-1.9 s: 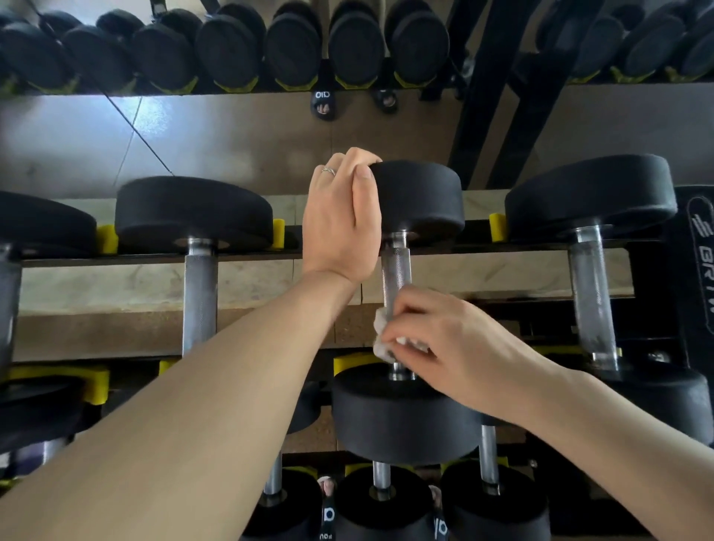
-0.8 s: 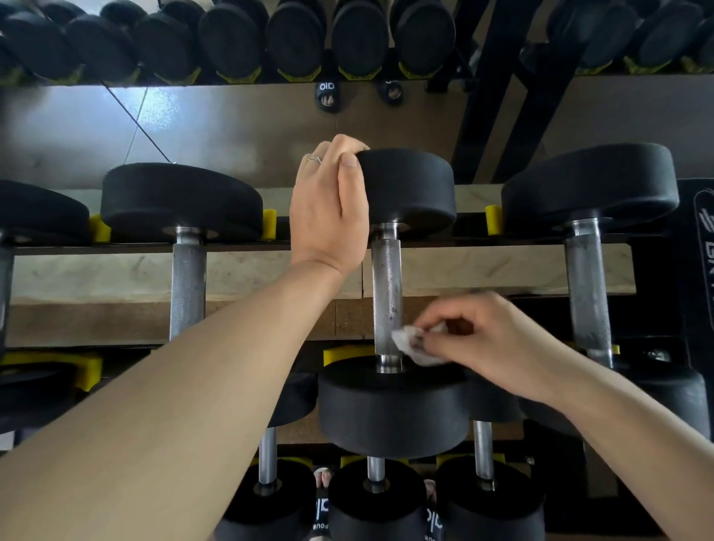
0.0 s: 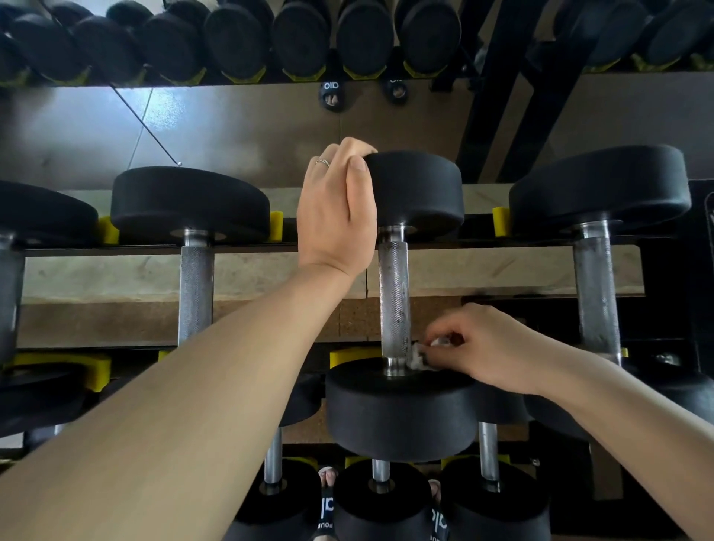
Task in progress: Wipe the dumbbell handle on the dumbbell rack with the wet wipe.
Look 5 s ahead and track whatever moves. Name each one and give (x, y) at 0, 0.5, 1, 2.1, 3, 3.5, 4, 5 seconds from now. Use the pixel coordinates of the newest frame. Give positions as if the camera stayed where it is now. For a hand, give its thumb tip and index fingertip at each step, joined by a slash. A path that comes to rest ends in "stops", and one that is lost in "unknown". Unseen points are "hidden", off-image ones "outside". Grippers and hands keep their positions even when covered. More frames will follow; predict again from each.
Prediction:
crumpled white wet wipe: (421, 356) (471, 294) (612, 238) hidden (605, 300) (617, 341) (619, 347) (628, 344)
left hand: (347, 154)/(368, 164) (352, 154)/(364, 162) (629, 138)/(614, 166) (609, 138)/(608, 164) (608, 136)/(609, 164) (605, 134)/(607, 163) (602, 136)/(601, 163) (599, 136)/(589, 163)
right hand: (416, 351)/(429, 366) (473, 283)/(464, 272) (631, 234)/(618, 230) (578, 243)/(572, 240) (620, 315)/(595, 312) (626, 347)/(607, 358) (624, 356)/(600, 363) (625, 354)/(606, 346)

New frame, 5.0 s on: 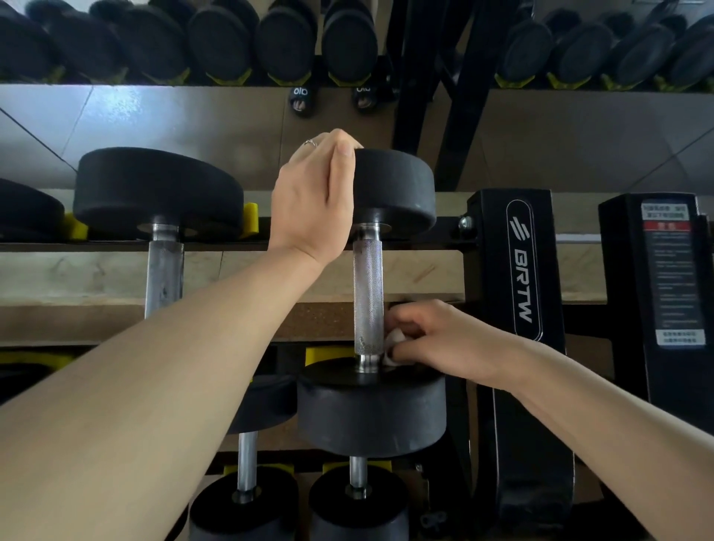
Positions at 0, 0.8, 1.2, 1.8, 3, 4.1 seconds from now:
crumpled white wet wipe: (393, 346) (368, 349) (360, 364) outside (352, 446) (322, 463)
left hand: (333, 139)/(350, 166) (336, 140)/(353, 166) (341, 164)/(341, 132) (283, 480)/(293, 516) (337, 436)/(323, 405) (315, 441)/(323, 423)
right hand: (392, 356)/(370, 347) (386, 354)/(357, 356) (372, 355)/(348, 361) outside/(354, 503) (356, 437)/(353, 428) (329, 441)/(324, 438)

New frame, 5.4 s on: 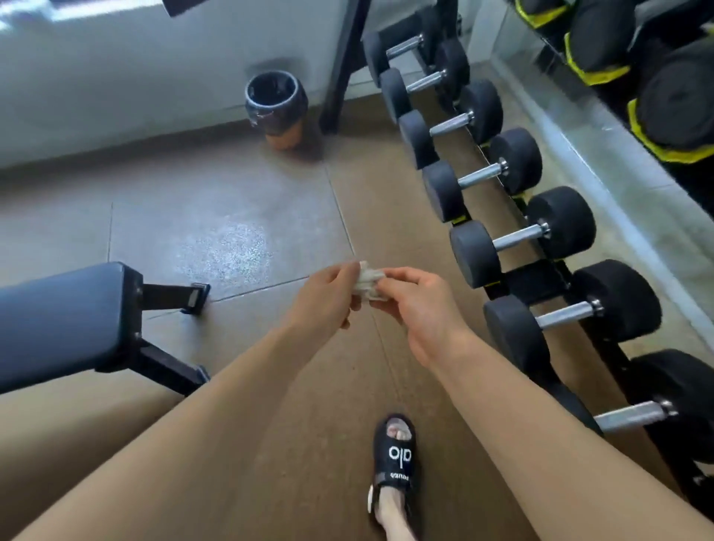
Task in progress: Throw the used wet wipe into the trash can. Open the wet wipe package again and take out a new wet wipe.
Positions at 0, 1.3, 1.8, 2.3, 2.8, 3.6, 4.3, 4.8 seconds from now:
crumpled white wet wipe: (369, 283) (235, 2) (173, 0) hidden hidden hidden hidden hidden
left hand: (354, 262)/(367, 287) outside (100, 10)/(102, 8) outside outside (17, 4)/outside outside (8, 2)/(8, 6)
right hand: (378, 285)/(371, 276) (239, 11)/(246, 2) (123, 20)/(120, 22) outside outside outside outside outside

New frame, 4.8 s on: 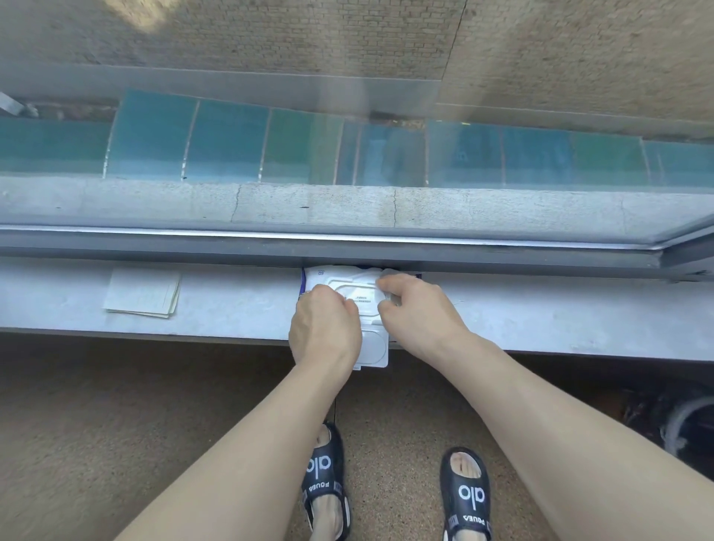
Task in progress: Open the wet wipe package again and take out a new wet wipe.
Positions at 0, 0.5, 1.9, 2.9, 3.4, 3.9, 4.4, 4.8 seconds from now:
fresh white wet wipe: hidden hidden hidden hidden hidden (370, 297) (337, 283) (291, 281)
left hand: (337, 299)/(341, 318) (340, 296)/(340, 311) (353, 288)/(353, 295) (354, 288)/(354, 290) (352, 291)/(350, 294) (357, 285)/(357, 294) (319, 262)/(320, 267) (257, 259)/(258, 267)
right hand: (390, 300)/(378, 274) (394, 290)/(378, 272) (389, 292)/(391, 308) (390, 294)/(389, 308) (396, 289)/(388, 290) (400, 288)/(388, 286) (398, 287)/(388, 289) (396, 287)/(388, 297)

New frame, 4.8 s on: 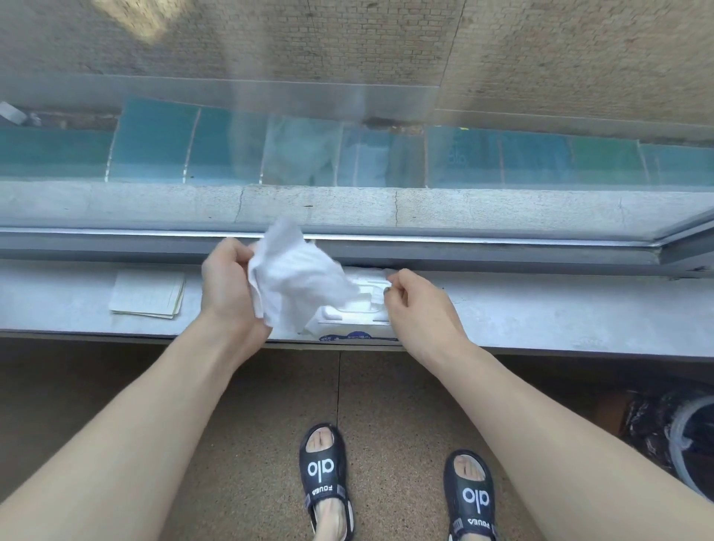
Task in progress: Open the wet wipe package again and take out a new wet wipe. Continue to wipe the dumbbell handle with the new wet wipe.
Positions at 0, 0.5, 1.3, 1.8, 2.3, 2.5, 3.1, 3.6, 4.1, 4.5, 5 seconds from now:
fresh white wet wipe: (295, 279) (296, 360) (305, 365) (325, 344) (597, 437) outside outside outside outside outside outside
left hand: (261, 257)/(263, 265) (324, 309)/(330, 317) (341, 295)/(306, 322) (353, 287)/(339, 301) (615, 383)/(618, 402) outside outside outside outside outside outside
right hand: (398, 285)/(390, 295) (348, 289)/(351, 300) (388, 284)/(379, 278) (402, 319)/(375, 283) (643, 435)/(617, 389) outside outside outside outside outside outside

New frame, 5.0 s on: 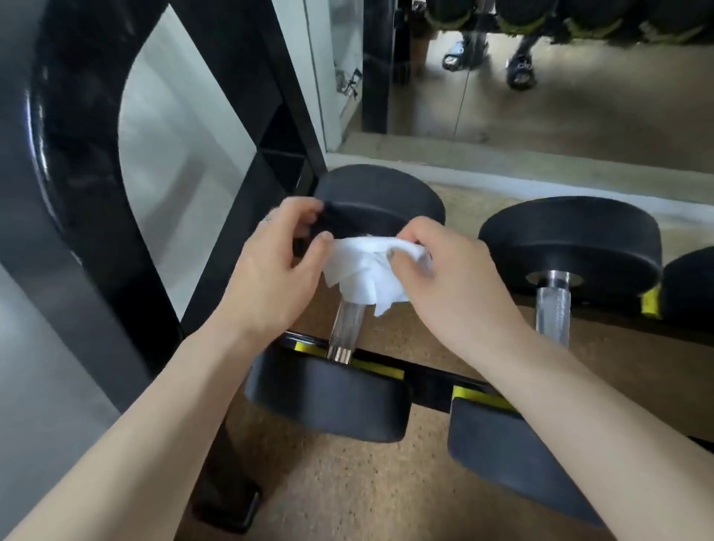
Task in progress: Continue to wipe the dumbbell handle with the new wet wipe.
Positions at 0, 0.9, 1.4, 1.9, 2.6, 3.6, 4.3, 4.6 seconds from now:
fresh white wet wipe: (374, 270) (342, 298) (352, 262) (349, 297) (363, 270) (342, 266) (387, 291) (372, 293)
left hand: (325, 230)/(330, 208) (336, 192)/(347, 164) (333, 193)/(343, 164) (333, 191)/(343, 162) (365, 159)/(371, 183) (346, 162)/(351, 191) stops
right hand: (402, 246)/(399, 255) (345, 296)/(337, 289) (360, 297)/(349, 263) (369, 291)/(352, 287) (357, 268)/(367, 259) (357, 287)/(337, 256) (388, 299)/(376, 288) (375, 299)/(368, 299)

